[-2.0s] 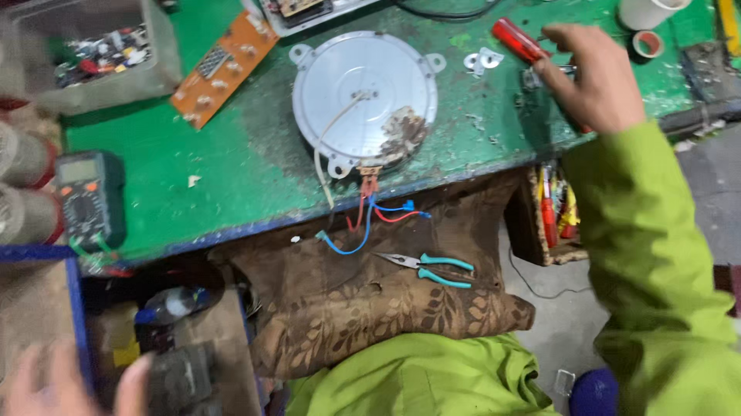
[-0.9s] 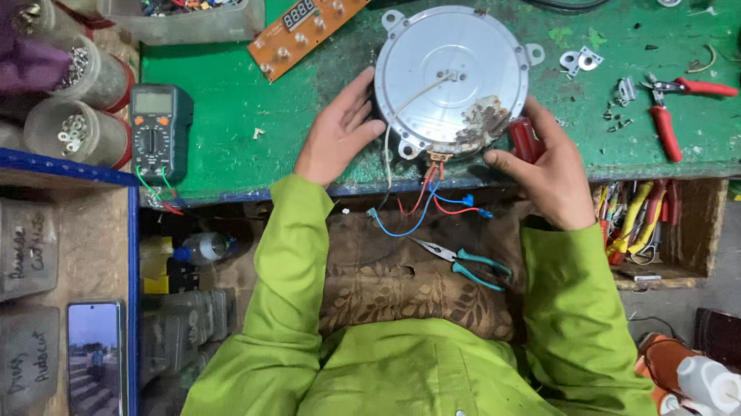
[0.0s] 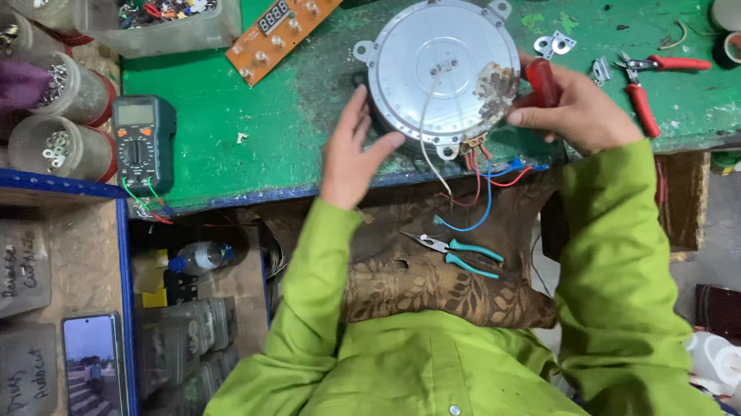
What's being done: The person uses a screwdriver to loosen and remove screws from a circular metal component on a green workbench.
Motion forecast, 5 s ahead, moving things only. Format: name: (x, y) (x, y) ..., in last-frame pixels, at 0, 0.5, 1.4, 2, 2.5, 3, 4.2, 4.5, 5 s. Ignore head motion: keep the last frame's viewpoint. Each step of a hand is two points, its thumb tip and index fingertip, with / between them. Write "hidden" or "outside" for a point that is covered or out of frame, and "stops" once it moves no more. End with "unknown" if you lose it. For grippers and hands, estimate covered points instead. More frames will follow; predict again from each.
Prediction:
red-handled screwdriver: (544, 90) (523, 113) (520, 108) (521, 112) stops
left hand: (400, 135)/(357, 83) (399, 135)/(358, 64) stops
right hand: (509, 121)/(513, 62) (487, 131)/(517, 63) (484, 128)/(514, 61) (484, 133)/(511, 66) stops

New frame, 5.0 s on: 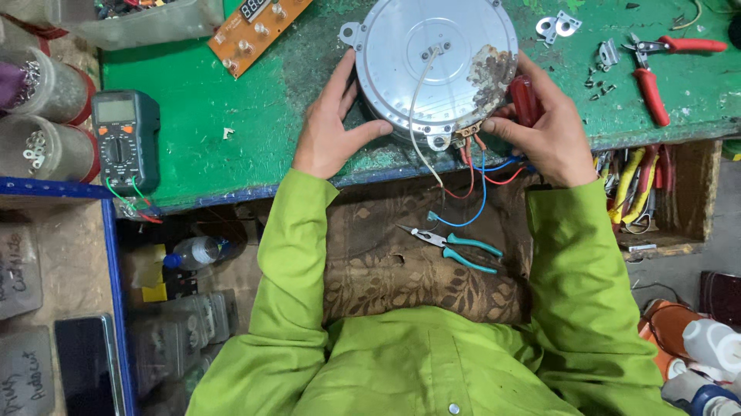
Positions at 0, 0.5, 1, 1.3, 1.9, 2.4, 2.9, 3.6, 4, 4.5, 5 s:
red-handled screwdriver: (526, 105) (526, 104) (524, 104) (521, 99) (607, 149) (654, 187) (622, 21) (517, 83) (587, 46) (619, 11) (517, 73)
round metal heating plate with wires: (435, 59) (436, 59) (427, 73) (426, 67) stops
small metal mounting bracket: (439, 140) (439, 140) (448, 153) (445, 145) (443, 147) (443, 147) (443, 147) (443, 147) (443, 147) hidden hidden
left hand: (389, 126)/(349, 52) (390, 126)/(348, 52) (388, 148)/(339, 85) (385, 139)/(339, 73) (439, 184)/(441, 180) (340, 143)/(337, 111) (452, 165)/(451, 114) (454, 164)/(454, 121) (456, 158)/(455, 126) (474, 134)/(491, 88) (499, 124)/(476, 106)
right hand: (485, 126)/(515, 51) (483, 125)/(515, 51) (488, 131)/(506, 55) (482, 126)/(505, 51) (568, 136)/(581, 92) outside outside/(598, 46) (652, 1)/outside outside/(539, 13) outside/(562, 14) (520, 3)/(533, 38)

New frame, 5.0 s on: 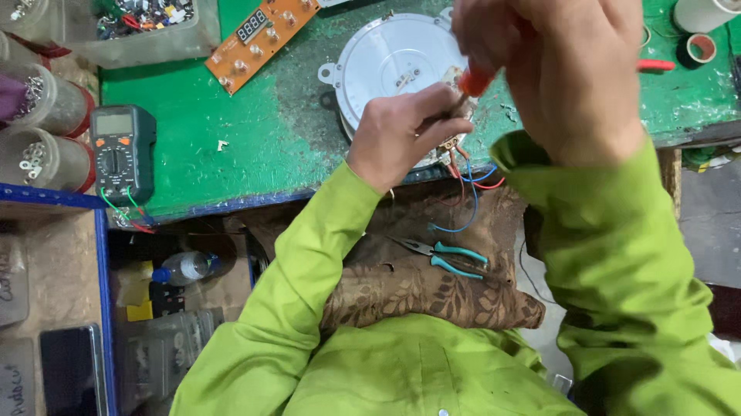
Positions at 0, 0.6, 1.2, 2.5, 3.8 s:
red-handled screwdriver: (477, 79) (516, 71) (511, 52) hidden (454, 97)
left hand: (471, 130)/(451, 115) (480, 132)/(453, 120) (466, 129)/(451, 114) (294, 168)/(296, 151) (427, 140)/(440, 124)
right hand: (474, 21)/(488, 50) outside (467, 66)/(471, 21) unknown

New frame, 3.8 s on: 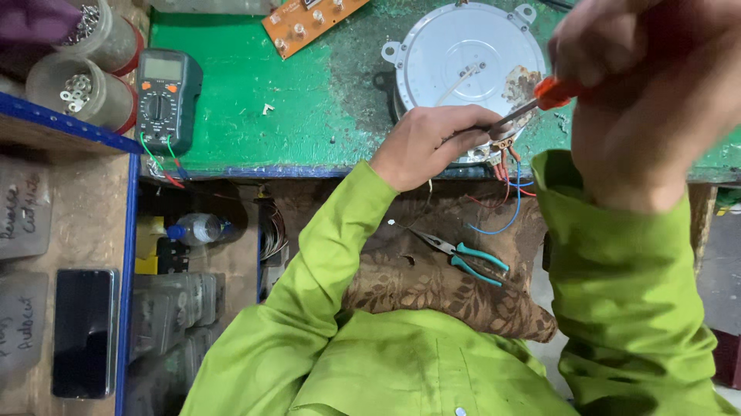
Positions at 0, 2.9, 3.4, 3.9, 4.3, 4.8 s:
red-handled screwdriver: (556, 91) (547, 65) (557, 81) (557, 95) (559, 88) (568, 81)
left hand: (487, 135)/(501, 122) (471, 173)/(466, 183) (466, 156)/(483, 173) (467, 156)/(483, 172) (466, 156)/(476, 168) (468, 153)/(447, 144)
right hand: outside/(637, 47) (553, 81)/(574, 3) (560, 91)/outside (549, 115)/(584, 42) (545, 123)/(551, 25) (505, 109)/(530, 53)

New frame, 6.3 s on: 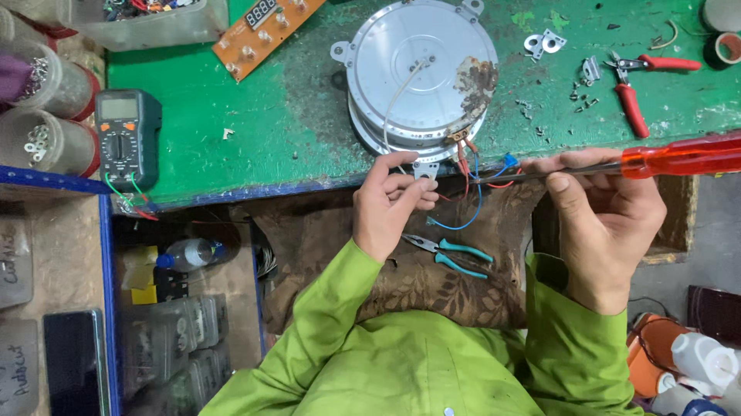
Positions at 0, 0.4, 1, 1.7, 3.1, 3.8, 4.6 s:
red-handled screwdriver: (643, 163) (622, 168) (608, 186) (566, 142) (562, 149) (563, 148) (549, 151)
small metal mounting bracket: (425, 171) (426, 168) (428, 165) (429, 168) (428, 174) (439, 163) (431, 173)
left hand: (425, 183)/(417, 161) (428, 182)/(416, 162) (430, 178)/(413, 163) (429, 183)/(410, 171) (430, 188)/(416, 169) (443, 174)/(421, 171) (434, 186)/(420, 172)
right hand: (558, 171)/(575, 161) (551, 187)/(559, 175) (542, 201)/(548, 189) (546, 164)/(534, 162) (545, 171)/(531, 171) (545, 170)/(534, 173) (527, 174)/(522, 175)

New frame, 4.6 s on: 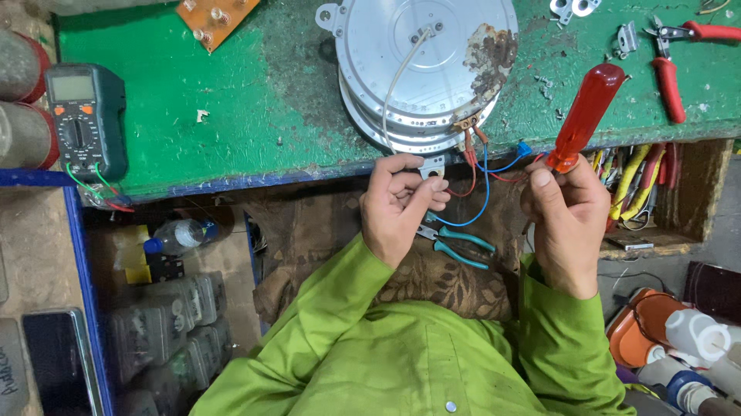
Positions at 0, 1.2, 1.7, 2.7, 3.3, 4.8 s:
red-handled screwdriver: (570, 146) (510, 176) (537, 171) (603, 164) (656, 172) (492, 112)
small metal mounting bracket: (432, 166) (445, 184) (430, 157) stops
left hand: (434, 181)/(419, 165) (447, 198)/(429, 170) (434, 171)/(416, 149) stops
right hand: (542, 172)/(535, 171) (468, 193)/(470, 187) (496, 191)/(490, 186) (563, 183)/(540, 180) (562, 161)/(559, 153) (432, 142)/(424, 126)

